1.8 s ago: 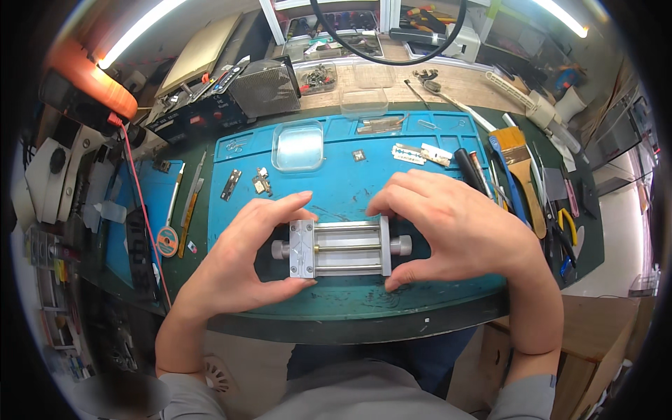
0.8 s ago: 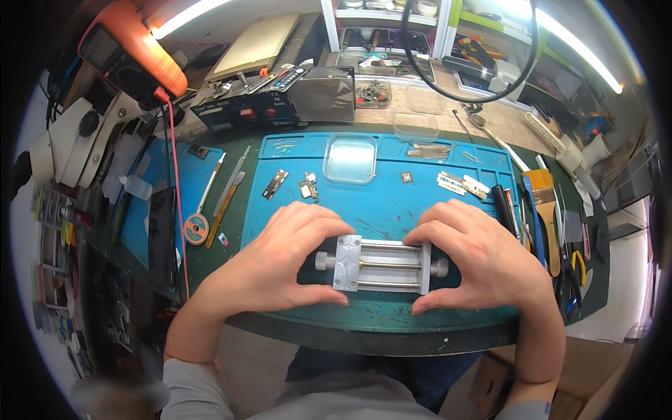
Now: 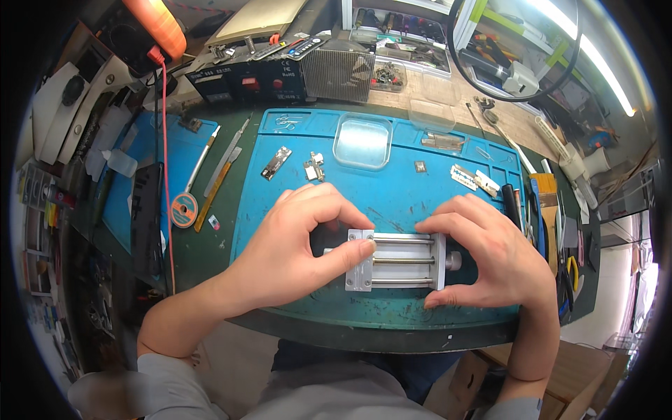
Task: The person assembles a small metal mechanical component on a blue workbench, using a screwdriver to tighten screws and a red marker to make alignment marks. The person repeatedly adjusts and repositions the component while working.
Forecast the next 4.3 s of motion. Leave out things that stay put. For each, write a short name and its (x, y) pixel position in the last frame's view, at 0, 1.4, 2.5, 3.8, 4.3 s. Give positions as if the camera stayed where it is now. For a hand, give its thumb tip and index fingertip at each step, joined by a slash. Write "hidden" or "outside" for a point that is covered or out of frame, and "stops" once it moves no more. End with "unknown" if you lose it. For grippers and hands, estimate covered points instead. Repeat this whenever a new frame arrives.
left hand: (361, 248)/(360, 233) (344, 216)/(354, 196) (335, 285)/(360, 228) (341, 283)/(362, 207) (346, 300)/(366, 237)

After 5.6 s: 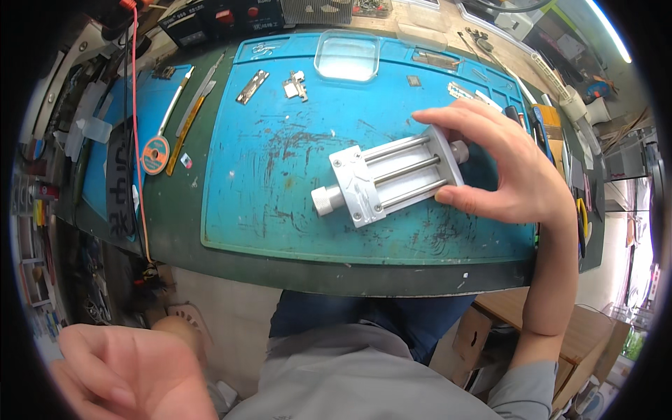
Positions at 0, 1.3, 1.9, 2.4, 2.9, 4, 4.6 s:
small silver metal vise: (395, 175) (393, 182) (392, 182) stops
right hand: (446, 197)/(422, 118) (436, 205)/(418, 125) stops

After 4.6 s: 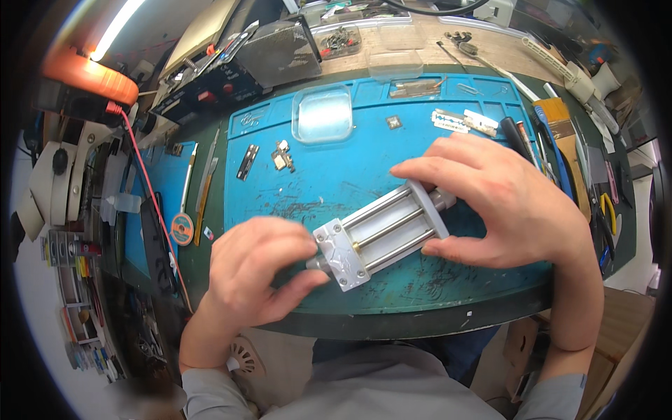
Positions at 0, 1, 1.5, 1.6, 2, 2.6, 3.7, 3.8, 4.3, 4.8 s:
small dark square chip: (394, 123) (394, 123) (394, 123) (394, 123) (394, 123) (394, 123) (394, 123) (394, 123) (394, 123) (378, 134)
left hand: (329, 285)/(315, 238) (345, 281)/(331, 218) (347, 283)/(334, 217) (347, 282)/(334, 215) (347, 281)/(334, 214) (349, 283)/(332, 214) (336, 279)/(332, 204) (336, 279)/(330, 205) (351, 273)/(334, 210) (361, 274)/(325, 185)
right hand: (434, 245)/(405, 172) (431, 266)/(421, 184) (437, 270)/(429, 191) (437, 271)/(430, 192) unknown

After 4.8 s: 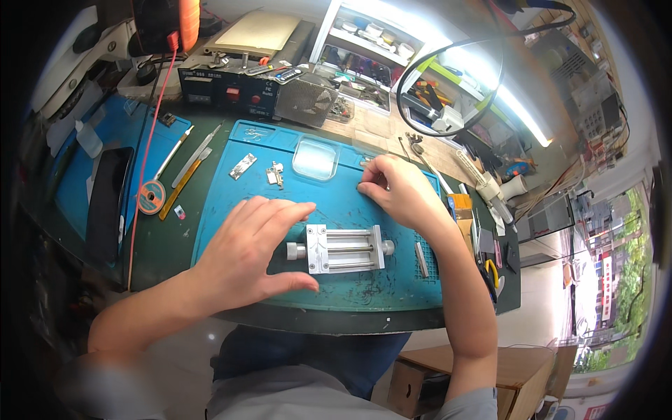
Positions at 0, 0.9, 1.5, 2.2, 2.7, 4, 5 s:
small dark square chip: (344, 185) (320, 193) (320, 202) (306, 268) stops
left hand: (310, 281)/(312, 206) (312, 202)/(319, 189) (308, 212)/(318, 197) (297, 275)/(310, 254) (298, 274)/(311, 254) (290, 291)/(302, 259) (287, 293)/(311, 270)
right hand: (364, 187)/(367, 182) (391, 249)/(386, 239) (384, 271)/(387, 238) (383, 275)/(396, 224) (374, 283)/(384, 235) (381, 287)/(388, 234) (380, 291)/(385, 237)

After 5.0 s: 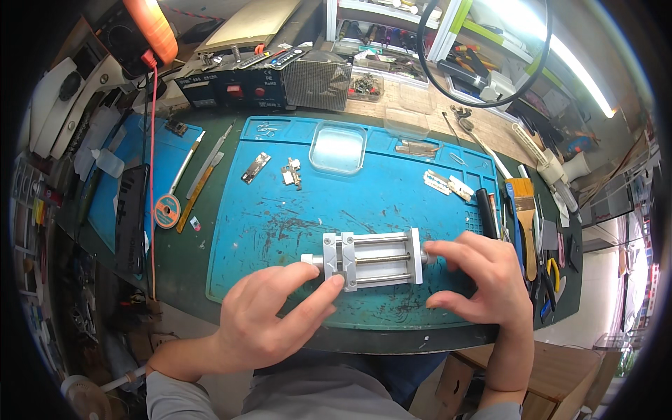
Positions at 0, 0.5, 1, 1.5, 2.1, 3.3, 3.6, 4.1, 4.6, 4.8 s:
small silver metal vise: (371, 259) (372, 260) (370, 261) (370, 260) (372, 260) (377, 252) (381, 247) (378, 249) (368, 254) (368, 254)
left hand: (315, 304)/(337, 282) (315, 303)/(340, 282) (315, 302)/(340, 281) (314, 303)/(340, 282) (314, 302)/(339, 281) outside outside (288, 296)/(300, 290) (316, 163)/(325, 131) (312, 165)/(321, 130)
right hand: (421, 304)/(430, 239) (420, 300)/(430, 241) (419, 299)/(426, 241) (423, 281)/(430, 245) (427, 269)/(428, 235) (429, 264)/(429, 237) (431, 263)/(430, 236) (432, 261)/(432, 240) (386, 284)/(387, 265) (356, 287)/(359, 270)

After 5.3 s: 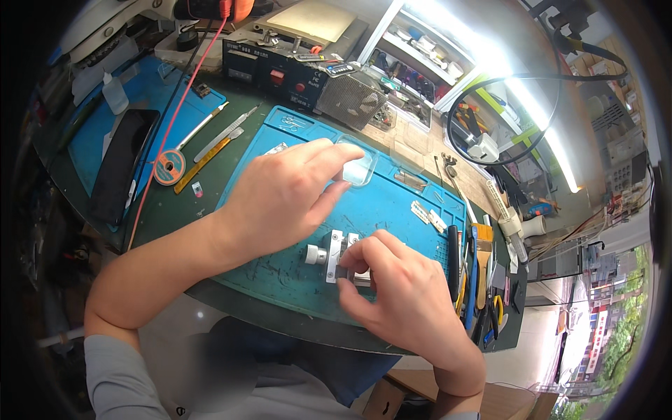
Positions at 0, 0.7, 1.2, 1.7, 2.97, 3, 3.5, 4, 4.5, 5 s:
small dark square chip: (341, 273) hidden hidden hidden hidden hidden (344, 254) stops
left hand: (332, 184)/(357, 153) (332, 282)/(366, 248) (322, 280)/(370, 235) (325, 279)/(374, 232) (342, 251)/(359, 190) (344, 248)/(359, 187) (311, 244)/(330, 198) (294, 263)/(324, 249) (288, 264)/(327, 250) (289, 268)/(330, 254)
right hand: (345, 281)/(354, 267) (414, 265)/(420, 251) (400, 276)/(407, 262) (399, 276)/(405, 262) (408, 270)/(418, 244) (397, 270)/(406, 245) (349, 265)/(352, 251) (344, 268)/(349, 257) (346, 270)/(350, 257) (351, 267)/(356, 251)

